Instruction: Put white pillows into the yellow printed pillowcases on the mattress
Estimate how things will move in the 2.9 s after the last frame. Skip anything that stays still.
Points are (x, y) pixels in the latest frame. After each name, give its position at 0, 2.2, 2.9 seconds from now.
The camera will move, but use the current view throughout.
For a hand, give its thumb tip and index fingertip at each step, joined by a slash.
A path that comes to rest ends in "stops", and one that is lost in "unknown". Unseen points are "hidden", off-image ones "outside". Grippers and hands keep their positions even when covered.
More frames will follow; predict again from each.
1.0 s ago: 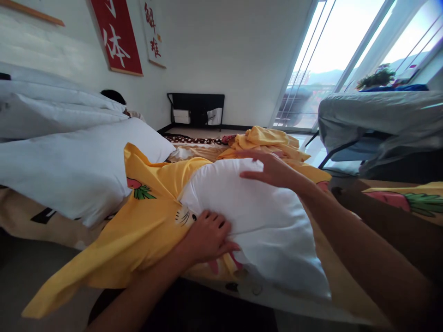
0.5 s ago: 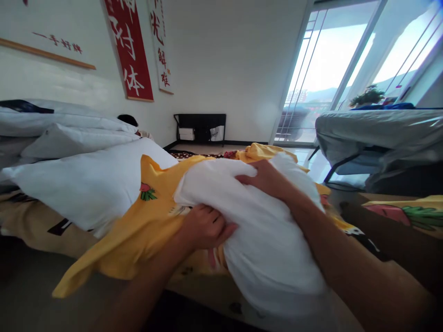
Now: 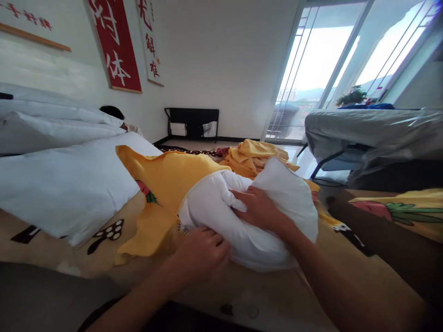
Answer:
white pillow: (249, 214) (212, 243) (218, 240)
yellow printed pillowcase: (166, 189) hidden (212, 174)
right hand: (230, 209)/(223, 194) (225, 260)/(208, 249) (244, 189)/(252, 169)

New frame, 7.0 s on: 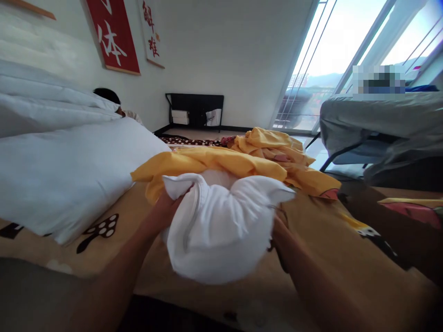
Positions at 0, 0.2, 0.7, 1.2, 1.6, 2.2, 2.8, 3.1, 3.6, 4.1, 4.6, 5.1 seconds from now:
white pillow: (218, 221) (206, 225) (210, 244) (219, 250) (207, 249) (214, 246) (208, 239) (208, 236) (215, 232) (224, 225) (224, 222) (223, 227)
yellow printed pillowcase: (208, 164) (204, 175) (204, 175) (204, 175) (204, 175) (204, 175) (204, 175) (204, 175) (204, 175) (202, 172) stops
left hand: (189, 192)/(197, 188) (199, 202)/(204, 200) (204, 219)/(203, 227) (209, 226)/(209, 235) (219, 217)/(213, 215) (230, 214)/(226, 213) (219, 202)/(212, 208) (219, 198)/(214, 202) (178, 213)/(178, 209) (180, 204)/(182, 193) (176, 217)/(176, 216) (176, 218)/(171, 208)

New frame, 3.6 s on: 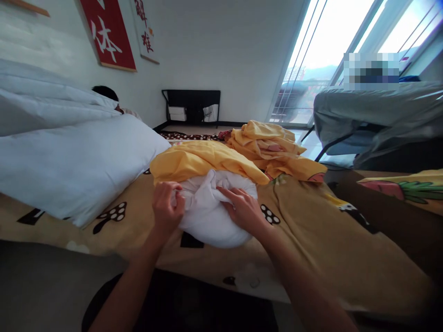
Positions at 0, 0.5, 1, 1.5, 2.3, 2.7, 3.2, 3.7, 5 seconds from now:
white pillow: (215, 207) (222, 204) (222, 202) (221, 205) (225, 203) (238, 209) (243, 205) (240, 204) (247, 201)
left hand: (182, 192)/(182, 189) (183, 189)/(185, 179) (179, 201)/(180, 200) (180, 200)/(175, 193) (239, 225)/(230, 191) (226, 197)/(223, 196) (214, 190)/(214, 190) (189, 182)/(189, 175) (186, 193)/(189, 193)
right hand: (225, 200)/(215, 188) (247, 194)/(242, 187) (255, 191)/(255, 188) (250, 207)/(250, 196) (257, 216)/(262, 198) (288, 225)/(294, 200) (223, 196)/(235, 176) (221, 197)/(220, 182) (226, 201)/(226, 182)

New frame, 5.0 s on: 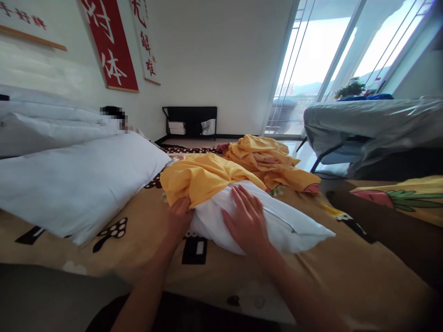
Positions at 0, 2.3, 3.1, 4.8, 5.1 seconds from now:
white pillow: (246, 214) hidden (248, 224) (212, 244) (187, 271)
yellow printed pillowcase: (202, 177) (189, 164) (190, 193) (186, 195) (183, 187)
left hand: (187, 207)/(190, 207) (197, 206)/(196, 208) (182, 243)/(188, 233) (163, 227)/(160, 231) (202, 212)/(208, 207)

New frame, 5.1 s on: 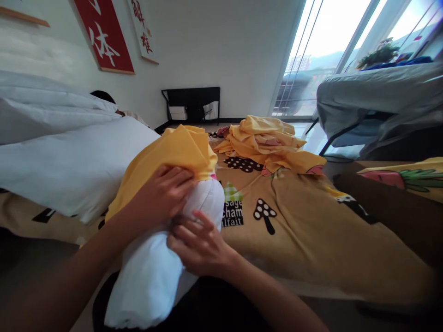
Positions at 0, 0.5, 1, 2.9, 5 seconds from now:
white pillow: (173, 244) (180, 213) (200, 213) (192, 206) (210, 164)
yellow printed pillowcase: (166, 166) (193, 156) (215, 147) (145, 162) (216, 148)
right hand: (176, 241)/(170, 240) (188, 196)/(185, 197) (202, 194)/(189, 184) (162, 244)/(155, 239) (212, 176)/(191, 159)

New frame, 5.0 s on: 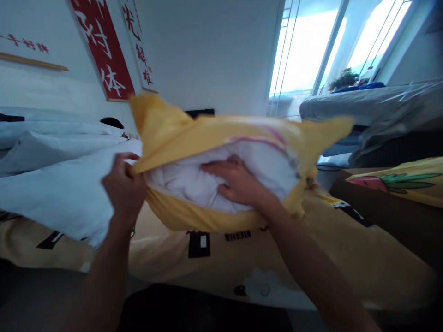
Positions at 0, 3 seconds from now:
white pillow: (218, 180) (231, 198)
yellow printed pillowcase: (221, 166) (233, 224)
left hand: (136, 176)/(139, 164) (211, 197)/(214, 201)
right hand: (220, 190)/(201, 176) (296, 184)/(291, 186)

